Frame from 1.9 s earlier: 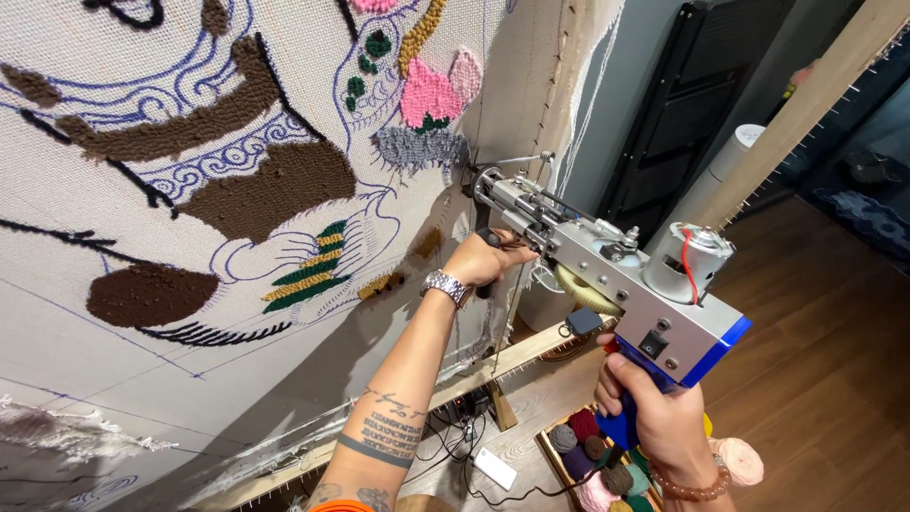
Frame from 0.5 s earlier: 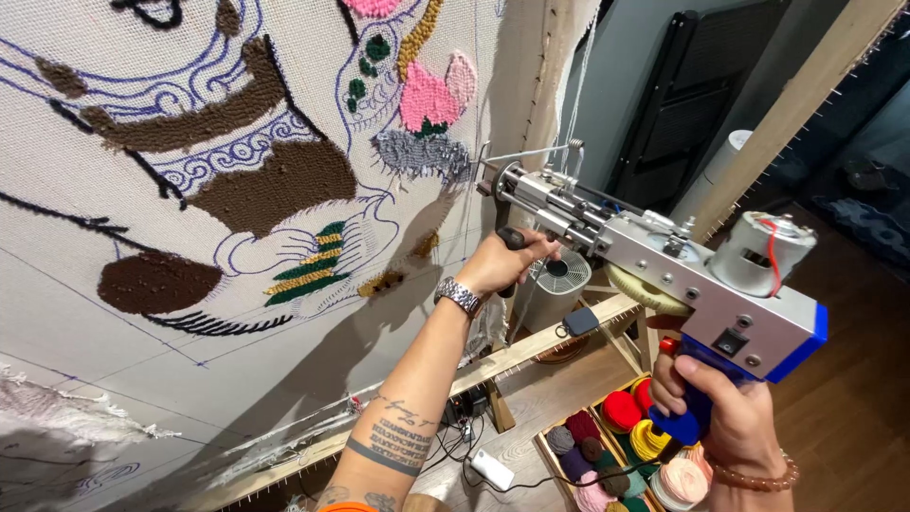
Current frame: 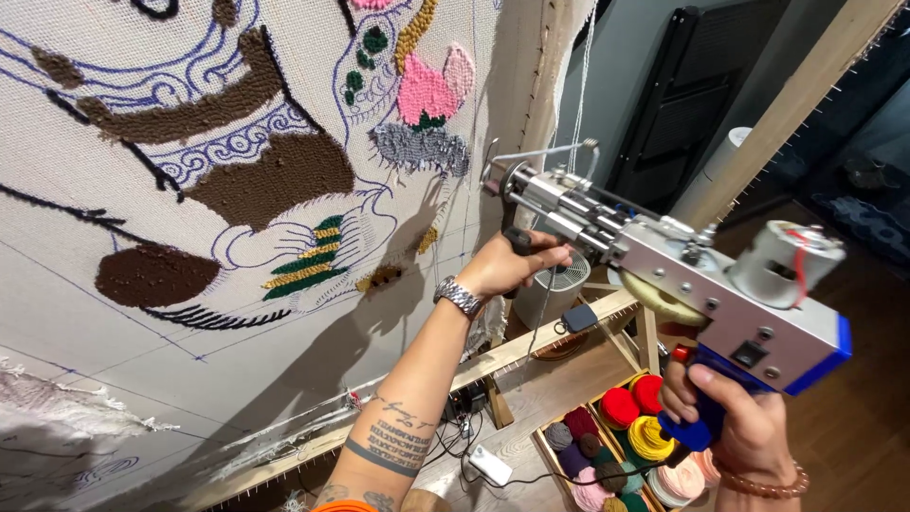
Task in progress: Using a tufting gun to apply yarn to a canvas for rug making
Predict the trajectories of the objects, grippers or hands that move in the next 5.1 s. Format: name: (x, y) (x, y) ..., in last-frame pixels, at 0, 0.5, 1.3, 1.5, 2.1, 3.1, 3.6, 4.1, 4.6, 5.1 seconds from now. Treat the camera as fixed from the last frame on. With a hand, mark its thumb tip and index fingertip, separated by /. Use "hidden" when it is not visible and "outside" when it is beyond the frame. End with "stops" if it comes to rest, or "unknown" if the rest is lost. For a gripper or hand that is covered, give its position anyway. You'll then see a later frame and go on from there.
silver and blue tufting gun: (694, 284) (650, 276) (626, 264) (612, 266) (615, 264) (666, 274) (703, 288) (630, 310) (457, 324) (414, 344)
left hand: (565, 252)/(570, 251) (544, 257)/(551, 258) (536, 242)/(527, 244) (525, 239)/(528, 246) (528, 235)/(521, 225) (556, 240)/(554, 254) (583, 251)/(579, 259) (528, 297)/(523, 303) (390, 357)/(390, 376) (328, 399)/(335, 420)
right hand: (695, 370)/(687, 350) (653, 353)/(647, 334) (614, 337)/(617, 342) (602, 336)/(586, 322) (604, 331)/(590, 320) (662, 348)/(666, 360) (704, 369)/(700, 346) (660, 386)/(646, 383) (560, 267)/(517, 278) (465, 408)/(463, 381)

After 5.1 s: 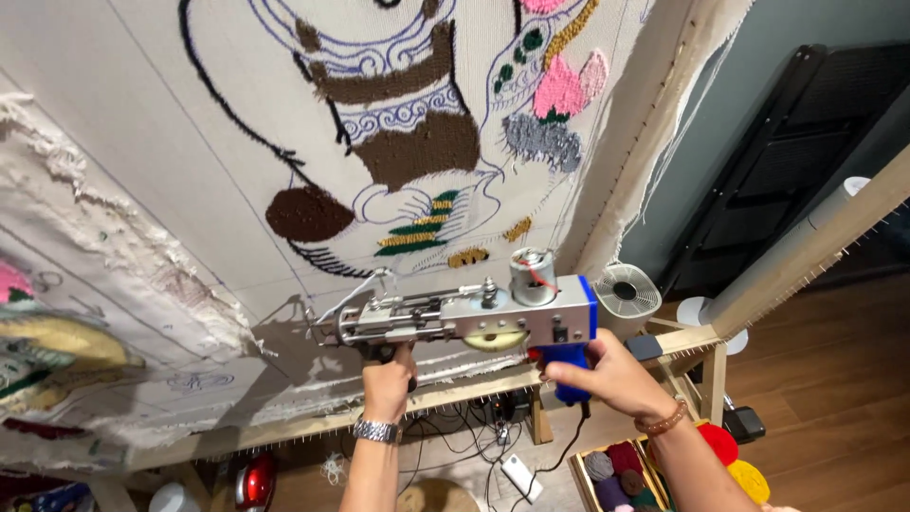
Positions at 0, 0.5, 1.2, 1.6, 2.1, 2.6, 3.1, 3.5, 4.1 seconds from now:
silver and blue tufting gun: (498, 316) (609, 386) (707, 455) (686, 443) (631, 427) (575, 396) (563, 404) (553, 415) (551, 392)
left hand: (406, 354)/(410, 373) (491, 410)/(494, 412) (543, 478)/(559, 465) (573, 461)/(542, 437) (518, 407)/(504, 395) (485, 371)/(485, 368) (477, 368)/(467, 373) (469, 376)/(456, 379) (471, 366)/(473, 352)
right hand: (546, 372)/(544, 352) (643, 448)/(643, 445) outside outside/(737, 501) (658, 500)/(657, 488) (593, 462)/(610, 474) (576, 472)/(587, 470) (601, 507)/(569, 479) (538, 469)/(541, 471)

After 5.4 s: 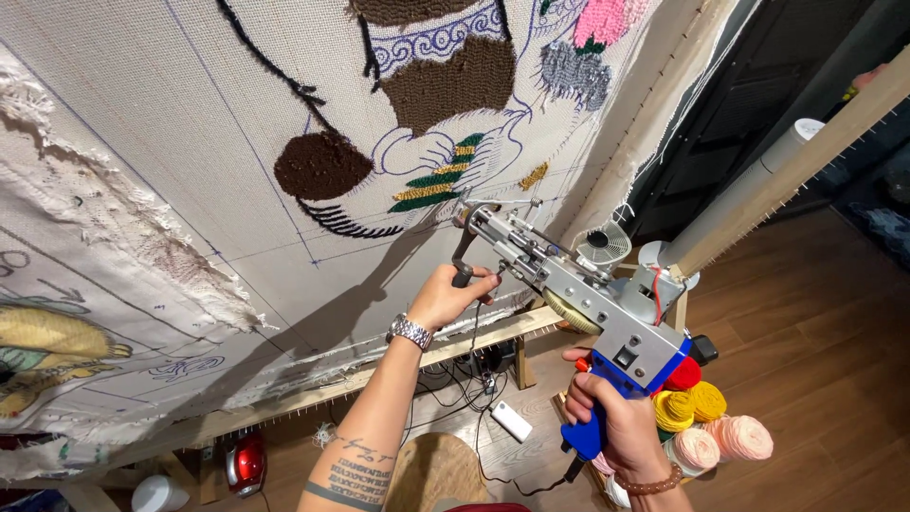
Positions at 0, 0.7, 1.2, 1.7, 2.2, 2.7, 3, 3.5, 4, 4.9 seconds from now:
silver and blue tufting gun: (587, 302) (584, 313) (588, 306) (585, 298) (585, 296) (590, 299) (599, 297) (605, 294) (578, 261) (563, 244)
left hand: (495, 275)/(496, 281) (489, 290)/(491, 303) (498, 281)/(495, 284) (496, 272)/(490, 283) (495, 272)/(489, 283) (498, 271)/(493, 282) (505, 267)/(501, 278) (508, 261)/(500, 275) (492, 233)/(477, 246) (472, 205)/(444, 218)
right hand: (579, 374)/(561, 355) (576, 391)/(560, 372) (573, 383)/(560, 362) (573, 373)/(559, 354) (573, 373)/(560, 353) (575, 374)/(563, 353) (582, 373)/(569, 352) (584, 369)/(573, 347) (549, 332)/(543, 313) (529, 307)/(527, 295)

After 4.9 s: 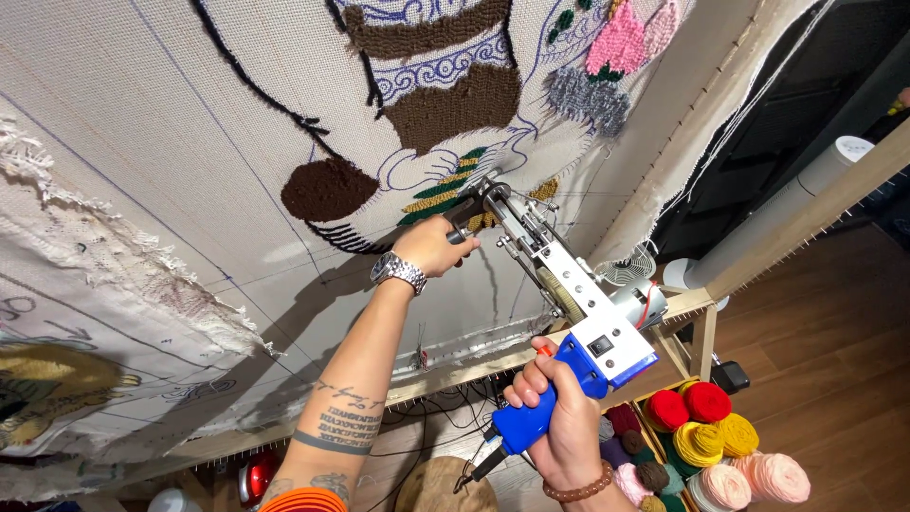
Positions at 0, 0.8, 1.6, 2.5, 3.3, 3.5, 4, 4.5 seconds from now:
silver and blue tufting gun: (576, 287) (623, 309) (699, 337) (658, 340) (632, 325) (607, 311) (584, 286) (604, 281)
left hand: (481, 241)/(451, 253) (531, 277)/(528, 244) (597, 289)/(600, 289) (549, 315)/(555, 320) (541, 300)/(543, 294) (527, 277)/(523, 279) (504, 247)/(487, 270) (520, 240)/(508, 261)
right hand: (537, 358)/(535, 344) (596, 389)/(583, 368) (673, 440)/(659, 409) (641, 444)/(625, 413) (608, 420)/(593, 392) (576, 398)/(565, 374) (539, 362)/(541, 347) (566, 357)/(572, 352)

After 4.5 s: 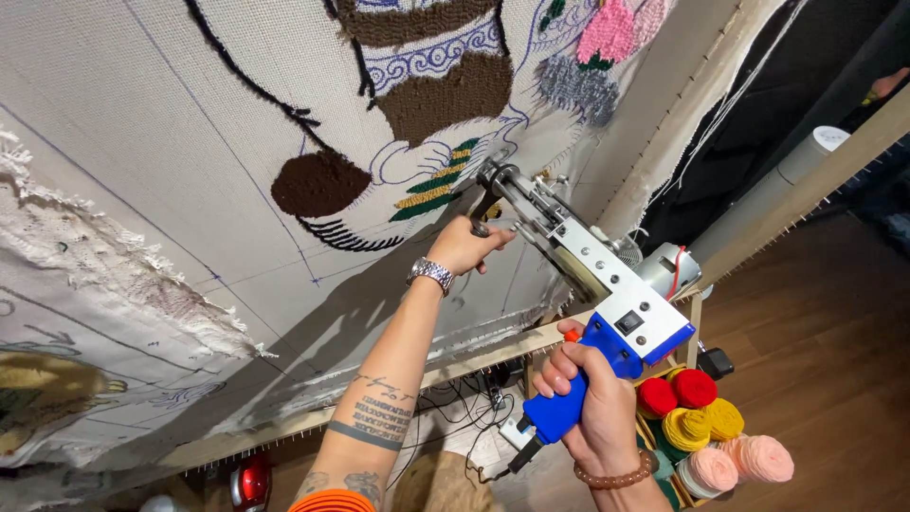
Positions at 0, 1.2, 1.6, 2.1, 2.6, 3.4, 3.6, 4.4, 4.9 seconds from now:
silver and blue tufting gun: (597, 270) (715, 329) (707, 335) (670, 329) (638, 314) (577, 289) (565, 289) (572, 275) (587, 272)
left hand: (513, 232)/(501, 254) (607, 282)/(611, 286) (588, 293)/(598, 299) (550, 314)/(555, 314) (536, 304)/(538, 307) (473, 235)/(434, 249) (454, 226)/(428, 235) (450, 223)/(430, 223) (465, 222)/(443, 225)
right hand: (562, 346)/(568, 341) (696, 438)/(676, 403) (689, 446)/(670, 409) (660, 434)/(640, 399) (625, 415)/(608, 392) (535, 366)/(533, 343) (511, 366)/(515, 345) (524, 350)/(528, 336) (540, 349)/(544, 331)

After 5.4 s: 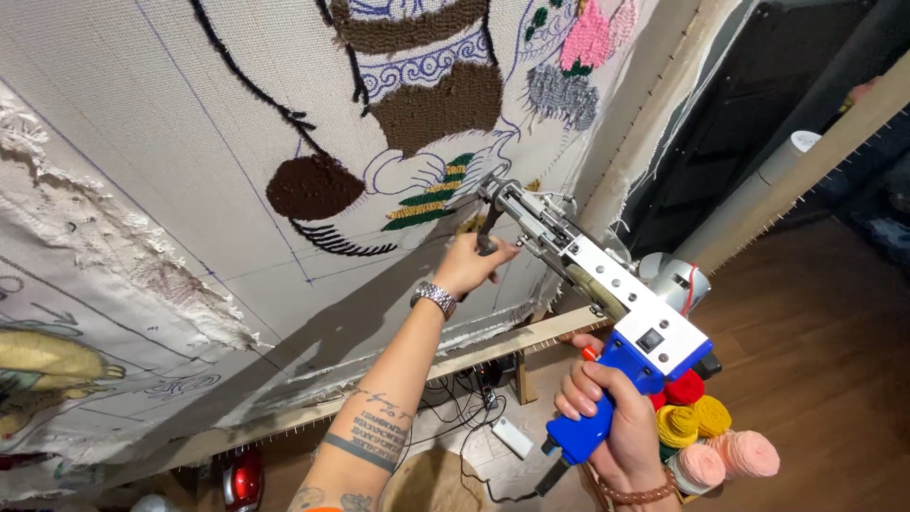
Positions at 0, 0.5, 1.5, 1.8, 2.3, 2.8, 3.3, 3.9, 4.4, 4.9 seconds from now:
silver and blue tufting gun: (611, 282) (668, 308) (695, 315) (673, 312) (646, 308) (711, 287) (721, 281) (794, 270) (817, 162) (818, 151)
left hand: (512, 246)/(500, 261) (577, 272)/(570, 258) (577, 289)/(577, 285) (559, 288)/(552, 290) (538, 268)/(535, 280) (566, 235)/(568, 251) (579, 270)/(581, 285) (620, 256)/(631, 264) (653, 118)/(653, 142) (642, 101)/(646, 127)
right hand: (583, 366)/(573, 342) (647, 399)/(634, 372) (674, 410)/(656, 384) (655, 405)/(636, 377) (632, 389)/(615, 361) (722, 355)/(722, 348) (792, 358)/(749, 337) (834, 345)/(840, 350) (822, 248)/(812, 253) (805, 239)/(778, 231)

